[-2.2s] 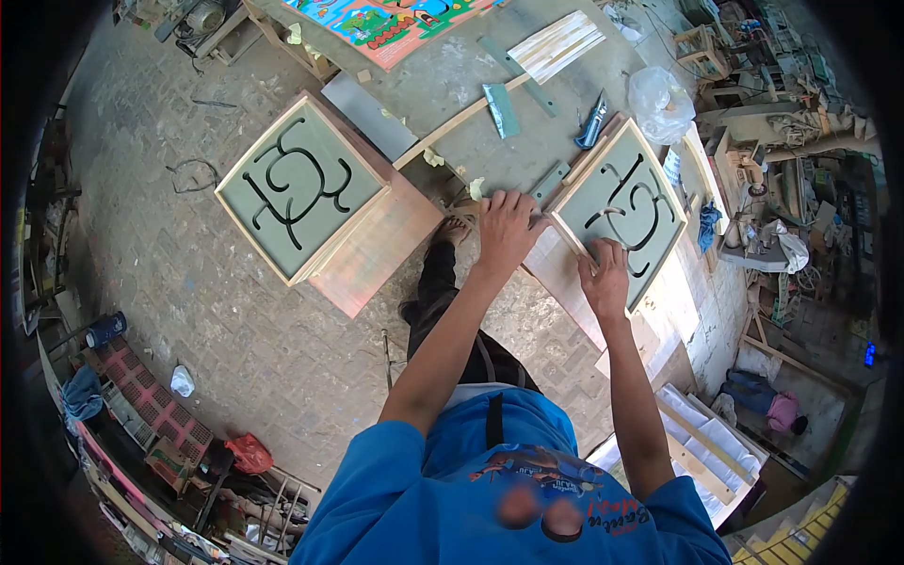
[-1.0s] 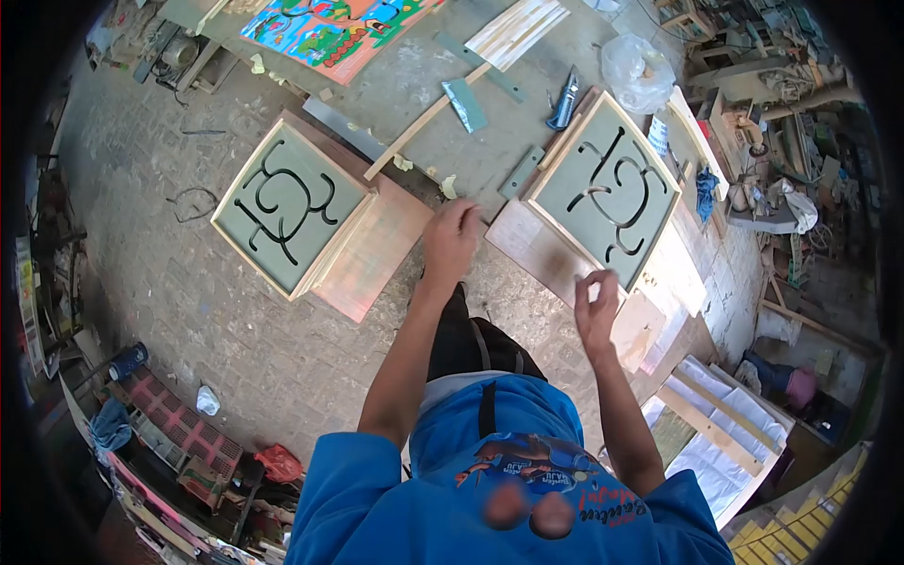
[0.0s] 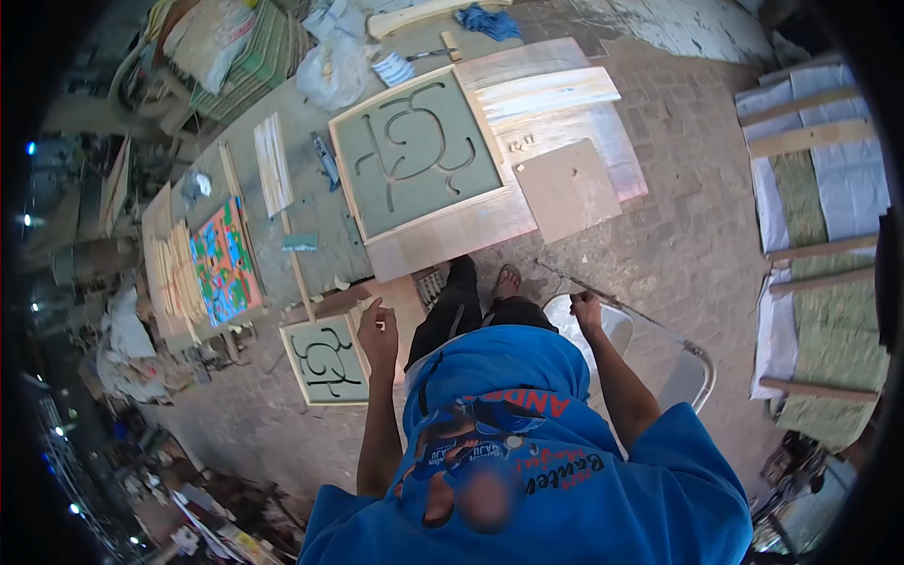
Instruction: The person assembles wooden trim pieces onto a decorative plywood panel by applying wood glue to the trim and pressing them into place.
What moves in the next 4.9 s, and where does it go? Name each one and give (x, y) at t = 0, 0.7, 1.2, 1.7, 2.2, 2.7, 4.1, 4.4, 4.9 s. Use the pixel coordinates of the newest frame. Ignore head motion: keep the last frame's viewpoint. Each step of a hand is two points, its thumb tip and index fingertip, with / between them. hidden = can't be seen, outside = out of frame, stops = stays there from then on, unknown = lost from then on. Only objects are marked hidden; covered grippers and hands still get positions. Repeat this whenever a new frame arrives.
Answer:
left hand: (391, 311)/(383, 300) (447, 218)/(450, 189) (445, 214)/(451, 187) (446, 214)/(450, 187) (445, 214)/(452, 185) (444, 213)/(451, 183) (344, 240)/(344, 229) (352, 343)/(352, 334) (482, 419)/(481, 414)
right hand: (573, 293)/(573, 301) (491, 228)/(491, 225) (494, 225)/(492, 220) (502, 216)/(510, 198) (495, 221)/(516, 200) (482, 223)/(514, 196) (508, 271)/(501, 266) (435, 290)/(429, 280) (360, 316)/(356, 298)

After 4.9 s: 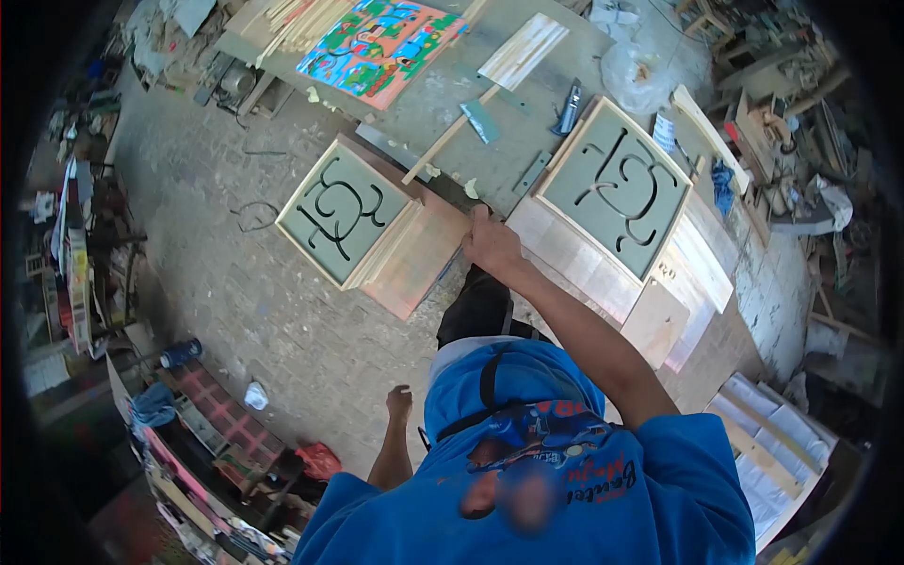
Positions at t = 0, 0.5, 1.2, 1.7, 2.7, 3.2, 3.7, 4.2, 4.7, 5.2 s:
left hand: (406, 389)/(406, 384) (425, 342)/(426, 337) (416, 306)/(417, 305) (419, 275)/(421, 280) (536, 234)/(532, 223) (539, 228)/(535, 214) (540, 228)/(538, 214) (540, 223)/(537, 207) (537, 218)/(533, 207) (532, 228)/(530, 220)
right hand: (470, 234)/(481, 219) (480, 205)/(478, 182) (464, 171)/(465, 151) (457, 235)/(459, 230) (557, 223)/(562, 190) (557, 223)/(561, 189) (556, 221)/(557, 192) (557, 223)/(558, 195) (558, 224)/(559, 190) (571, 220)/(575, 203)

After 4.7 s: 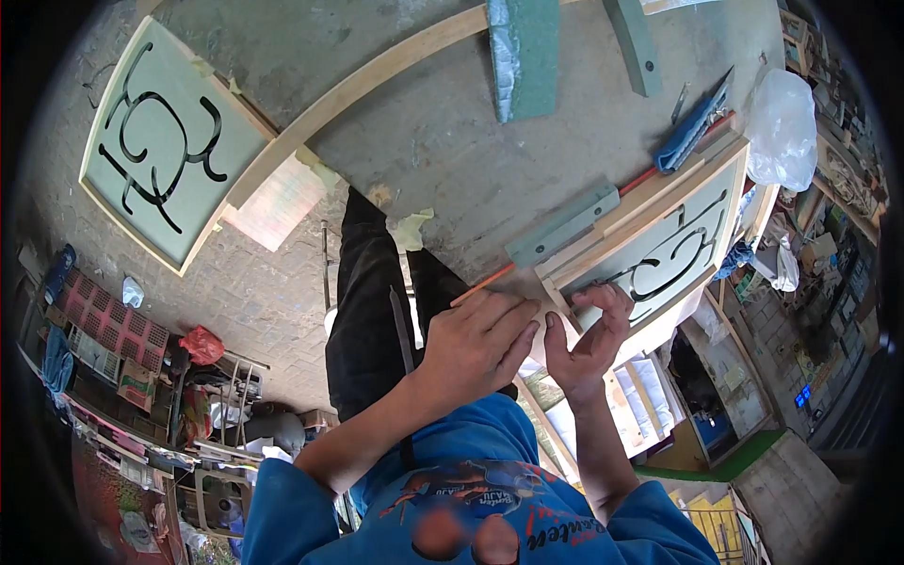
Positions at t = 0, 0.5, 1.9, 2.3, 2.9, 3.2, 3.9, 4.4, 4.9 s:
maze-cut panel with a colorful picture side and gray-green back: hidden hidden hidden hidden hidden hidden hidden (702, 438) (694, 347)
left hand: (530, 329)/(533, 308) (514, 343)/(518, 336) (353, 348)/(344, 335) unknown
right hand: (553, 318)/(593, 291) (577, 336)/(602, 320) (601, 417)/(587, 412) (616, 458)/(590, 438) (583, 421)/(584, 422) (609, 450)/(603, 440) (770, 501)/(788, 469) (653, 441)/(654, 421) (661, 368)/(667, 356)

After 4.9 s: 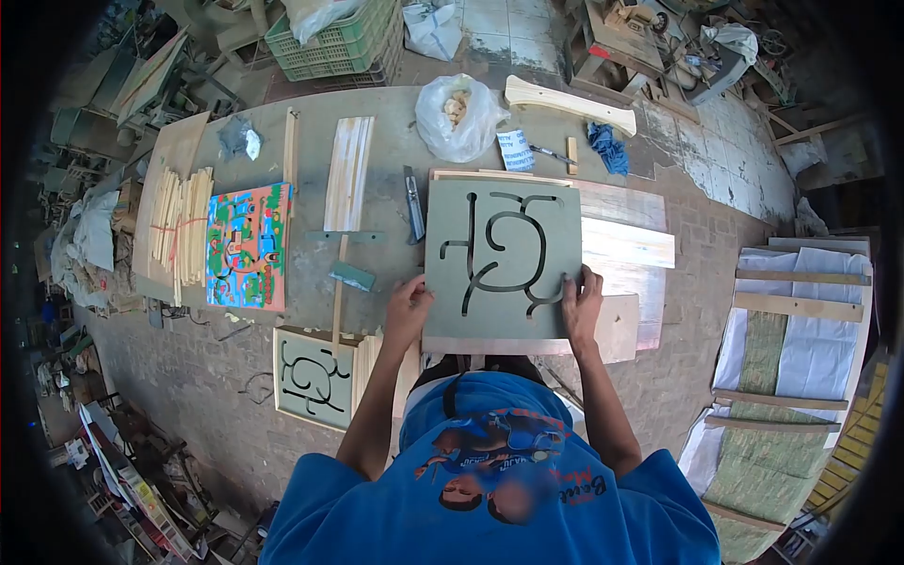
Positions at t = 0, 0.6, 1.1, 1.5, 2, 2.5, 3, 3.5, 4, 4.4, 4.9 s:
left hand: (430, 294)/(427, 276) (434, 275)/(429, 258) (434, 275)/(426, 258) (435, 278)/(428, 258) (432, 278)/(428, 259) (432, 279)/(428, 259) (432, 279)/(429, 261) (413, 274)/(407, 261) (379, 289)/(374, 292) (381, 332)/(374, 340) (395, 398)/(389, 399)
right hand: (570, 277)/(583, 265) (556, 264)/(579, 254) (555, 265)/(578, 255) (555, 264)/(577, 253) (558, 262)/(577, 252) (559, 262)/(577, 253) (560, 262)/(576, 252) (606, 280)/(611, 275) (642, 346)/(620, 354) (647, 353)/(632, 355) (667, 337)/(660, 342)

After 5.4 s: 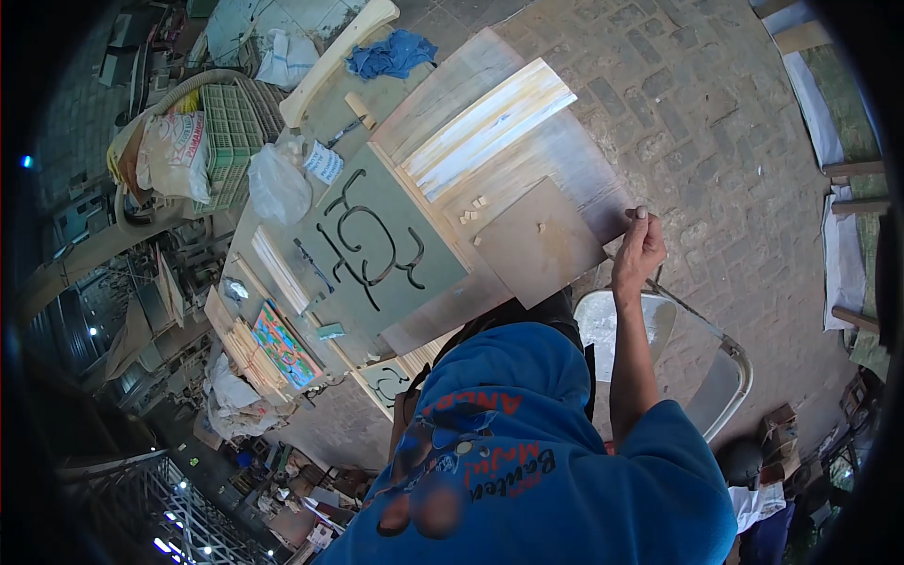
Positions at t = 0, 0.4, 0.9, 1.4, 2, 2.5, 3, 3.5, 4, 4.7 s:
thin pale wooden trim strip: hidden hidden hidden hidden hidden hidden (502, 146) (502, 149) (503, 163) (257, 287)
thin pale wooden trim strip: hidden hidden hidden hidden hidden hidden (503, 151) (504, 154) (505, 167) (265, 294)
left hand: (413, 410)/(412, 412) (414, 410)/(413, 412) (413, 388)/(424, 396) (432, 379)/(435, 378) (435, 381)/(438, 379) (436, 381)/(439, 377) (436, 384)/(438, 380) (434, 386)/(437, 380) (429, 390)/(431, 382) (329, 349)/(339, 328)
right hand: (641, 209)/(629, 222) (627, 205)/(615, 218) (606, 187)/(593, 183) (589, 111)/(575, 94) (594, 109)/(584, 98) (591, 102)/(579, 95) (583, 93)/(575, 91) (587, 102)/(577, 92) (598, 138)/(592, 117) (321, 343)/(297, 290)

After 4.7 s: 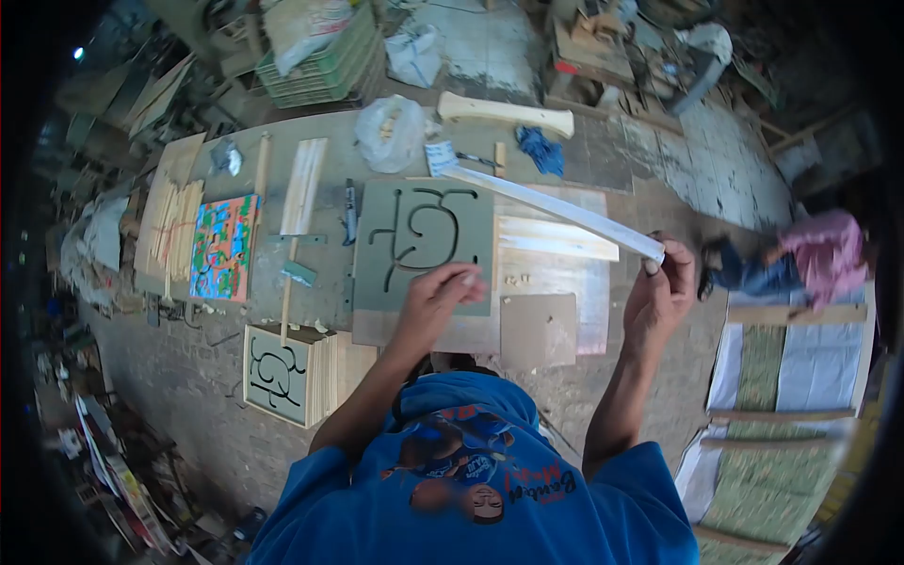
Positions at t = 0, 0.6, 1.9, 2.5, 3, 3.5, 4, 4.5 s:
thin pale wooden trim strip: (558, 205) (357, 240) (388, 249) (451, 225) (410, 286) (407, 300) stops
thin pale wooden trim strip: (557, 212) (335, 252) (364, 255) (298, 268) (282, 357) (289, 374) (293, 372) hidden
left hand: (470, 278)/(479, 271) (332, 261)/(337, 240) (366, 280)/(379, 263) (301, 288)/(305, 275) (282, 364)/(287, 356) (289, 380)/(292, 373) (293, 377)/(295, 370) unknown
right hand: (648, 265)/(664, 245) (425, 336)/(441, 321) (376, 242)/(365, 246) (436, 220)/(430, 221) (416, 301)/(407, 293) (415, 311)/(404, 304) stops

